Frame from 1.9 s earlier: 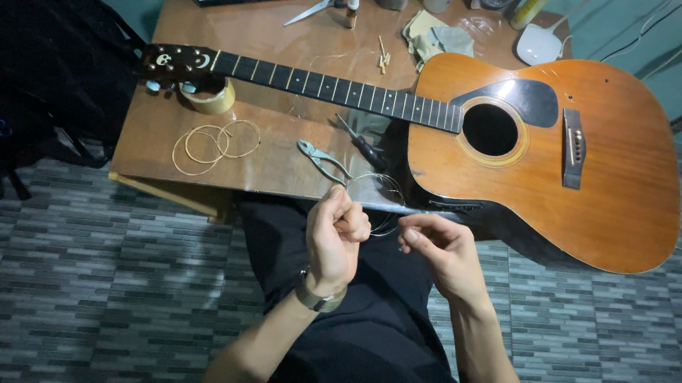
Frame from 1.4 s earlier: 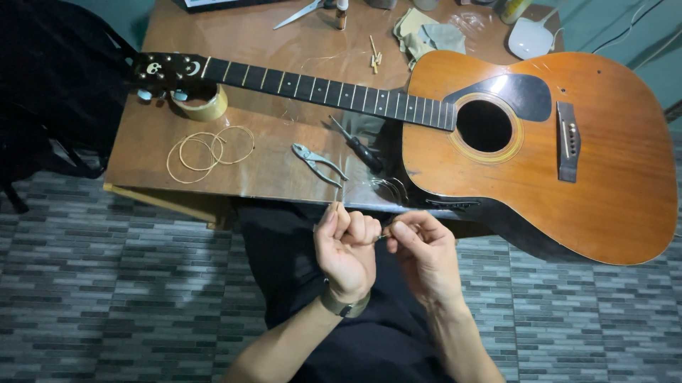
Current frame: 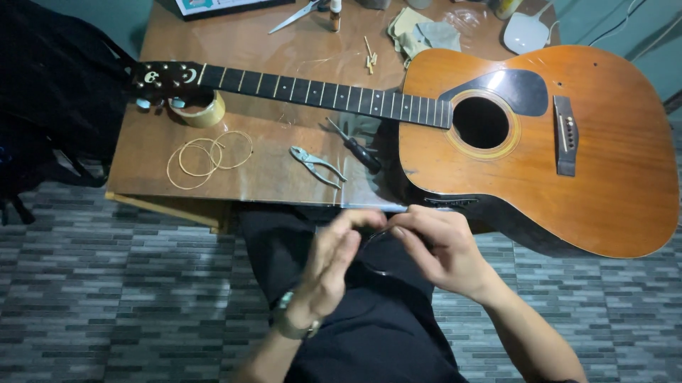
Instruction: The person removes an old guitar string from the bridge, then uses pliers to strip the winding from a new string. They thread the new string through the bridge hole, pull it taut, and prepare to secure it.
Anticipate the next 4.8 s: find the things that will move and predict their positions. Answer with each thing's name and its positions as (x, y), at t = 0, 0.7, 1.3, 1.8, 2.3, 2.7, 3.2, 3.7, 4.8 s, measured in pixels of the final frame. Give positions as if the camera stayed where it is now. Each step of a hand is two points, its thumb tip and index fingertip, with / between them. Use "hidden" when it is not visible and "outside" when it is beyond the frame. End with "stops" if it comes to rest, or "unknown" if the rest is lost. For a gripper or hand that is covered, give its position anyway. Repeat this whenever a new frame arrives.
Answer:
coiled silver guitar string: (386, 249) (387, 242) (394, 229) (392, 245) (382, 218) (391, 221) (387, 227) (373, 229) (409, 216)
left hand: (354, 233)/(383, 223) (383, 240)/(372, 255) (376, 222)/(365, 250) (373, 220)/(359, 248) (352, 208)/(349, 240) (376, 225)/(369, 257) (372, 227)/(366, 255) (342, 213)/(345, 246) (398, 247)/(380, 190)
right hand: (395, 229)/(388, 230) (399, 235)/(390, 231) (393, 239)/(430, 214) (425, 255)/(397, 208) (463, 219)/(490, 199) (403, 204)/(410, 195) (389, 228)/(388, 225) (405, 219)/(422, 172) (441, 209)/(433, 205)

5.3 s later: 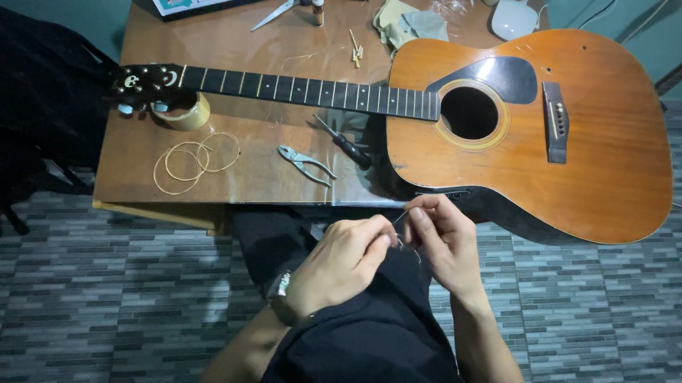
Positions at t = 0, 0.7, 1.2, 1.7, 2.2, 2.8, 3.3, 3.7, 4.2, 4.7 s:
coiled silver guitar string: (403, 238) (388, 222) (382, 230) (384, 236) (392, 250) (388, 245) (402, 238) (402, 237) (388, 254) (396, 260)
left hand: (387, 230)/(394, 244) (371, 217)/(368, 233) (376, 230)/(371, 244) (366, 220)/(361, 251) (397, 237)/(404, 229) (386, 215)/(383, 224) (392, 230)/(386, 232) (386, 228)/(382, 234) (375, 231)/(375, 239) (391, 241)/(391, 253)
right hand: (415, 209)/(402, 207) (421, 230)/(449, 210) (391, 233)/(381, 223) (398, 253)/(397, 224) (417, 246)/(407, 253) (393, 246)/(409, 241) (399, 247)/(418, 230) (407, 238)/(415, 237) (419, 254)/(422, 250) (436, 224)/(449, 228)

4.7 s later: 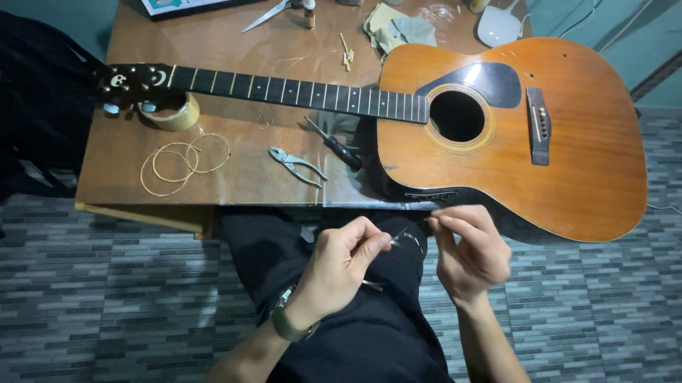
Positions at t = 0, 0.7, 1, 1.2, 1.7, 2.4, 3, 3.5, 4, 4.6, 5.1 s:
coiled silver guitar string: (392, 255) (398, 232) (402, 230) (404, 235) (397, 262) (396, 264) (400, 251) (396, 258) (405, 252) (401, 251) (376, 226)
left hand: (386, 237)/(387, 249) (387, 227)/(379, 239) (382, 223)/(375, 238) (390, 230)/(384, 243) (391, 245)/(391, 260) (400, 232)/(400, 238) (394, 221)/(398, 231) (389, 214)/(396, 234) (379, 217)/(418, 247) (377, 230)/(390, 225) (352, 203)/(365, 197)
right hand: (431, 219)/(443, 222) (419, 251)/(401, 256) (438, 230)/(448, 213) (423, 225)/(425, 218) (398, 250)/(399, 252) (417, 267)/(412, 264) (431, 236)/(418, 230) (434, 241)/(420, 215) (440, 224)/(428, 216) (427, 217)/(411, 208) (422, 206)/(419, 182)

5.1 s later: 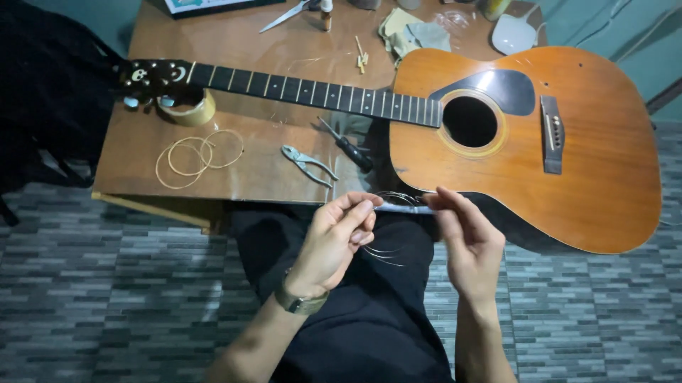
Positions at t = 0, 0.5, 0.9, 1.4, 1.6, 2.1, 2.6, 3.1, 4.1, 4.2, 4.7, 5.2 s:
coiled silver guitar string: (392, 228) (346, 221) (325, 138) hidden hidden hidden hidden hidden hidden hidden hidden hidden
left hand: (369, 204)/(383, 198) (332, 192)/(336, 191) (283, 196)/(279, 189) (311, 190)/(308, 187) (338, 217)/(337, 213) (316, 221)/(317, 227) (350, 212)/(349, 218) (421, 255)/(423, 217) (308, 98)/(293, 71) (313, 100)/(299, 75) (486, 91)/(509, 71) (513, 82)/(508, 92)
right hand: (441, 210)/(438, 187) (360, 202)/(362, 211) (339, 129)/(338, 138) (399, 170)/(399, 171) (406, 205)/(407, 210) (412, 253)/(414, 252) (455, 290)/(452, 291) (464, 294)/(462, 295) (531, 111)/(542, 102) (528, 104)/(533, 101) (526, 102)/(528, 91) (544, 118)/(542, 109)

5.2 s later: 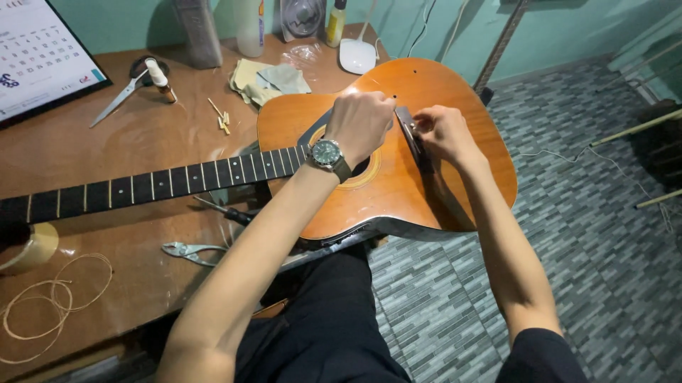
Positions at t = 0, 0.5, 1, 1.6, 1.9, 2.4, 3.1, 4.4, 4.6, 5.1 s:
black-handled screwdriver: (230, 213) (230, 213) (224, 234) (442, 180) (439, 176) (436, 172) (435, 165) (371, 116) (246, 101) (203, 109)
long thin guitar string: (403, 115) hidden hidden (282, 167) (286, 168) (290, 167) (290, 170) (208, 158) (114, 222) outside
left hand: (379, 113)/(379, 123) (310, 89)/(302, 96) (155, 166)/(168, 168) (152, 187)/(154, 189) (151, 191)/(150, 192) (143, 196)/(143, 198) (144, 200)/(146, 212) (102, 212)/(107, 220) (77, 246)/(84, 243) outside
right hand: (417, 129)/(412, 123) (397, 169)/(390, 171) (245, 245)/(239, 227) (445, 184)/(446, 176) (440, 176)/(442, 175) (436, 175)/(442, 179) (441, 171)/(443, 186) (372, 117)/(366, 121) (251, 111)/(251, 113) (208, 122)/(214, 123)

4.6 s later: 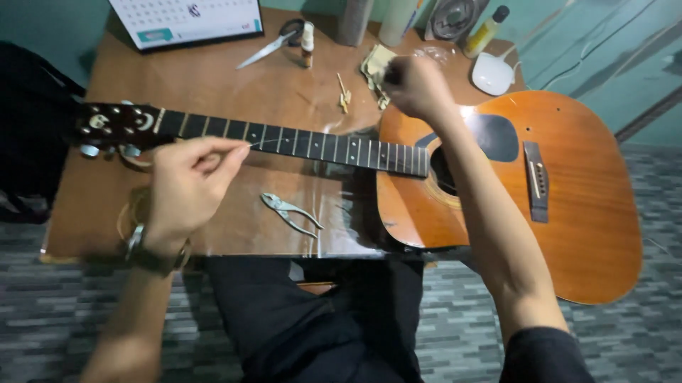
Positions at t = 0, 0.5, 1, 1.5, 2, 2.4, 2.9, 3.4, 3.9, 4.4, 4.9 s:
black-handled screwdriver: (396, 74) (347, 71) (327, 221) (326, 236) stops
long thin guitar string: (275, 140) (196, 216) outside outside outside (350, 371) outside (336, 349) (343, 333) (331, 325) (347, 342)
left hand: (244, 149)/(248, 148) outside outside unknown
right hand: (392, 86)/(392, 88) (342, 85)/(346, 87) (338, 246)/(334, 212) (313, 330)/(299, 334) outside outside/(401, 376) (353, 374)/(343, 373) (332, 369)/(336, 352) (339, 359)/(348, 338) (338, 330)/(336, 324) (381, 356)/(379, 357)

